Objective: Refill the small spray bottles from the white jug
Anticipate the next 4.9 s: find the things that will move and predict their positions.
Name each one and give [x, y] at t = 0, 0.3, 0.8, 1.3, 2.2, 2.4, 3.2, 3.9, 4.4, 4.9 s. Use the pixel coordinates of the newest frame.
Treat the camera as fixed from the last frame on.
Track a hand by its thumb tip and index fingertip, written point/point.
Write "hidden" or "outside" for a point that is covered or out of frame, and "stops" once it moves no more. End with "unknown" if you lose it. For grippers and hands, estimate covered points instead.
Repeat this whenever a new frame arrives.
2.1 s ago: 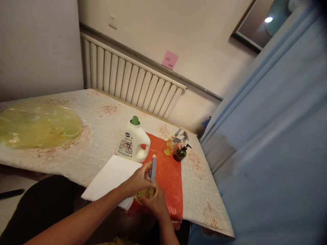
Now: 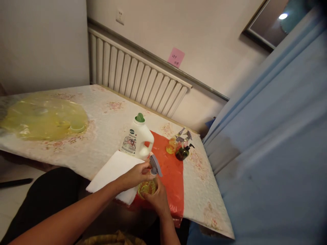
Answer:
ribbed clear spray bottle: [148, 187] [148, 185] [149, 186] [149, 184] [162, 171] [164, 151] [153, 121] [152, 121] [151, 119] [149, 117]
small grey spray head: [155, 165] [155, 162] [153, 153] [150, 145] [126, 147] [129, 163] [126, 171] stops
left hand: [156, 176]/[158, 172] [156, 172]/[156, 171] [156, 165]/[157, 162] [153, 155]/[153, 157] [132, 155]/[134, 154] [134, 170]/[136, 170] [129, 179]/[133, 179] stops
right hand: [144, 192]/[149, 176] [144, 193]/[149, 175] [145, 193]/[150, 174] [145, 192]/[151, 175] [156, 175]/[163, 161] [160, 156]/[165, 143] [157, 127]/[155, 115] [159, 123]/[154, 113] [159, 120]/[153, 110] [157, 115]/[150, 108]

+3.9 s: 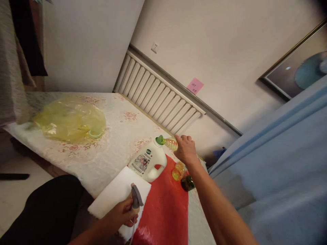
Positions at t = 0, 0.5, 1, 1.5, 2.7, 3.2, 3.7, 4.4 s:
ribbed clear spray bottle: [172, 144] [172, 142] [171, 141] [170, 139] [175, 163] hidden hidden [169, 217]
small grey spray head: [136, 196] [136, 196] [136, 196] [137, 196] [139, 167] [152, 142] [160, 163] [159, 178]
left hand: [140, 210]/[140, 209] [139, 210]/[141, 208] [139, 210]/[140, 209] [140, 209]/[141, 209] [150, 185]/[149, 179] [181, 168]/[176, 161] [185, 191]/[181, 183] [178, 204]/[176, 204]
right hand: [179, 149]/[175, 137] [180, 145]/[175, 134] [180, 141]/[174, 132] [178, 139]/[173, 132] [173, 167]/[178, 154] unknown

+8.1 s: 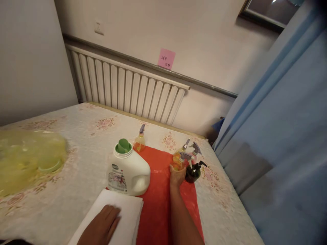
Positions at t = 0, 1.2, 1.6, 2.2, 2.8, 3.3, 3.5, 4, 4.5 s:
round yellowish spray bottle: [178, 167] outside outside outside outside outside outside outside outside
left hand: [120, 222]/[120, 211] outside/[163, 234] outside outside outside outside/[141, 233] outside/[140, 240] outside outside
right hand: [172, 164]/[184, 164] outside/[142, 241] outside outside outside/[137, 243] outside/[141, 236] outside/[142, 236] outside/[141, 237] outside/[138, 241]

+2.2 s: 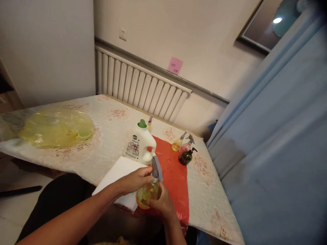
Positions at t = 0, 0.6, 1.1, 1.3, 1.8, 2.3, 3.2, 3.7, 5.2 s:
round yellowish spray bottle: [148, 195] [147, 192] [147, 189] [148, 189] [147, 189] [146, 190] [146, 192] [146, 191] [159, 130]
grey spray head with white trigger: [157, 169] [154, 162] [151, 148] [152, 147] [153, 151] [151, 150] [150, 151] [145, 145] [125, 166]
left hand: [156, 180]/[157, 180] [155, 175]/[155, 171] [154, 158]/[157, 155] [154, 159]/[157, 155] [154, 163]/[157, 159] [151, 162]/[155, 159] [152, 164]/[153, 163] [150, 158]/[152, 156] [127, 170]/[132, 170]
right hand: [145, 202]/[150, 183] [142, 199]/[148, 176] [143, 198]/[150, 175] [143, 199]/[150, 175] [143, 198]/[150, 175] [142, 200]/[149, 176] [143, 201]/[148, 177] [143, 201]/[148, 177] [158, 136]/[160, 125]

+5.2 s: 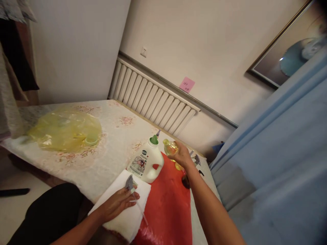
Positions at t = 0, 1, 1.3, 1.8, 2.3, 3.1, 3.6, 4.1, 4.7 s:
round yellowish spray bottle: [171, 148] [166, 142] [166, 142] [166, 140] [164, 138] [164, 136] [168, 150] [170, 196] [166, 202]
grey spray head with white trigger: [130, 183] [130, 182] [130, 183] [129, 182] [129, 182] [130, 183] [131, 173] [144, 154] [164, 178]
left hand: [132, 188]/[137, 188] [132, 188]/[137, 189] [132, 188]/[136, 188] [132, 189]/[135, 191] [132, 189]/[134, 191] [132, 189]/[134, 190] [135, 181]/[136, 182] [151, 165]/[149, 158] [167, 192]/[168, 185]
right hand: [169, 155]/[172, 143] [172, 147]/[168, 137] [172, 146]/[168, 136] [172, 144]/[167, 134] [171, 141]/[166, 132] [169, 138]/[164, 131] [170, 156]/[171, 144] [168, 205]/[173, 184] [162, 211]/[170, 188]

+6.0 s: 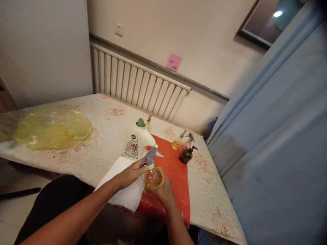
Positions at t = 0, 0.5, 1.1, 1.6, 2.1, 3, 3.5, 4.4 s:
round yellowish spray bottle: [152, 179] [150, 179] [149, 179] [148, 180] [147, 181] [146, 184] stops
left hand: [150, 166]/[154, 159] [151, 166]/[154, 161] [150, 165]/[152, 159] [148, 163]/[153, 161] [150, 164]/[150, 165] [152, 164]/[153, 161] stops
right hand: [147, 186]/[152, 171] [144, 187]/[149, 172] [144, 186]/[149, 172] [143, 187]/[148, 169] [142, 186]/[147, 175] [142, 187]/[145, 173] [145, 192]/[147, 177] [146, 191]/[147, 177]

